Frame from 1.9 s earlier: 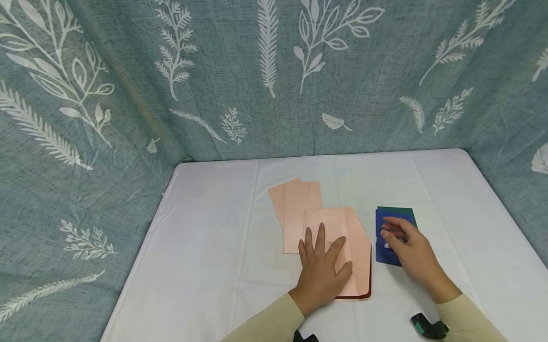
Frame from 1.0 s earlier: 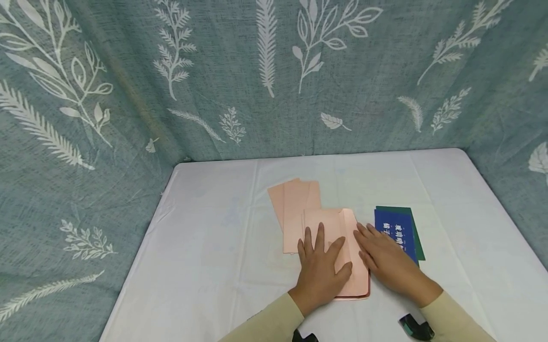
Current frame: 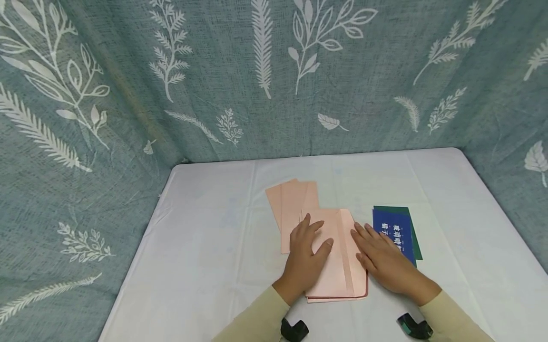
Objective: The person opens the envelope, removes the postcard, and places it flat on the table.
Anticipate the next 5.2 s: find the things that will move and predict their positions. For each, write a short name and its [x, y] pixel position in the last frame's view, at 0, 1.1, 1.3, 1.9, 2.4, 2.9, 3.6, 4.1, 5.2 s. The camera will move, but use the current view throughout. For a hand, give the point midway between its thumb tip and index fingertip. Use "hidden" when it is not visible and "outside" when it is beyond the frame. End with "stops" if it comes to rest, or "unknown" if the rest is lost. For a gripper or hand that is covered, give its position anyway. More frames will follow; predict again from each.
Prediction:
pink envelope: [296, 210] [297, 213] [297, 214] [298, 216] [299, 216] [297, 214] [285, 208] [270, 199] [281, 201]
left hand: [314, 228] [262, 199] [265, 201] [275, 213] [277, 215] [273, 213] [257, 207] [245, 201] [254, 204]

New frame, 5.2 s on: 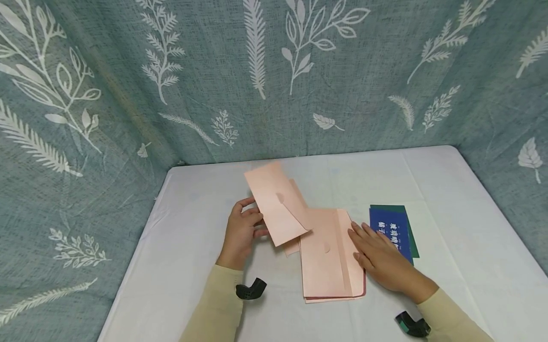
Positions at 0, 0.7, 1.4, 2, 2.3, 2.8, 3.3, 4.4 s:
pink envelope: [277, 202] [305, 223] [320, 244] [323, 247] stops
left hand: [250, 205] [275, 220] [289, 237] [284, 231] [282, 221] [300, 233] [309, 251] unknown

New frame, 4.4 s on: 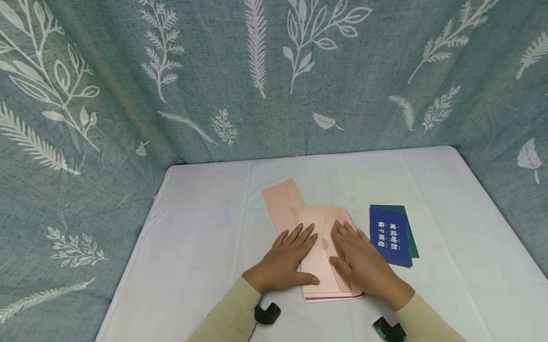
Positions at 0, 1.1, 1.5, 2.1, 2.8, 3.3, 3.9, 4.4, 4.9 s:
right hand: [320, 241] [318, 245] [319, 245] [321, 242] [328, 235] [332, 232] [336, 235] unknown

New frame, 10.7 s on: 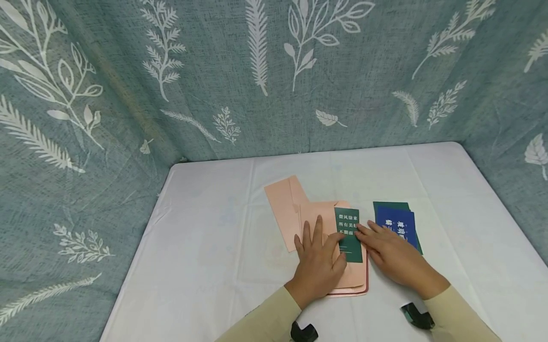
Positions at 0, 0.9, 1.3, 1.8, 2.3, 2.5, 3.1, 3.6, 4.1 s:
green postcard with white text: [345, 235] [348, 229] [348, 229] [348, 229] [348, 229] [349, 229] [352, 230] [358, 231] [365, 228]
right hand: [346, 237] [356, 223] [363, 210] [357, 213] [347, 220] [347, 221] [351, 220] [357, 221] [365, 220]

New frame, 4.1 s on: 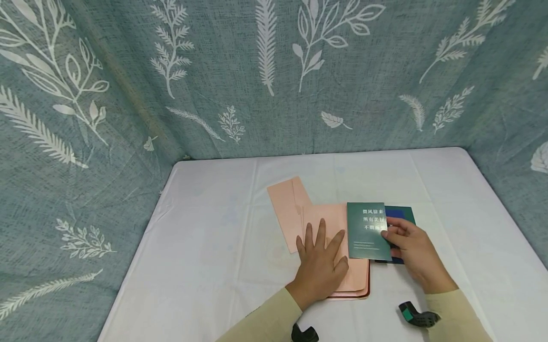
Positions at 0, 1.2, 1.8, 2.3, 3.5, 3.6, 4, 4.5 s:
green postcard with white text: [368, 231] [388, 229] [396, 230] stops
right hand: [369, 223] [389, 223] [397, 222] [404, 222] [366, 223] [359, 225] [350, 229] [340, 240]

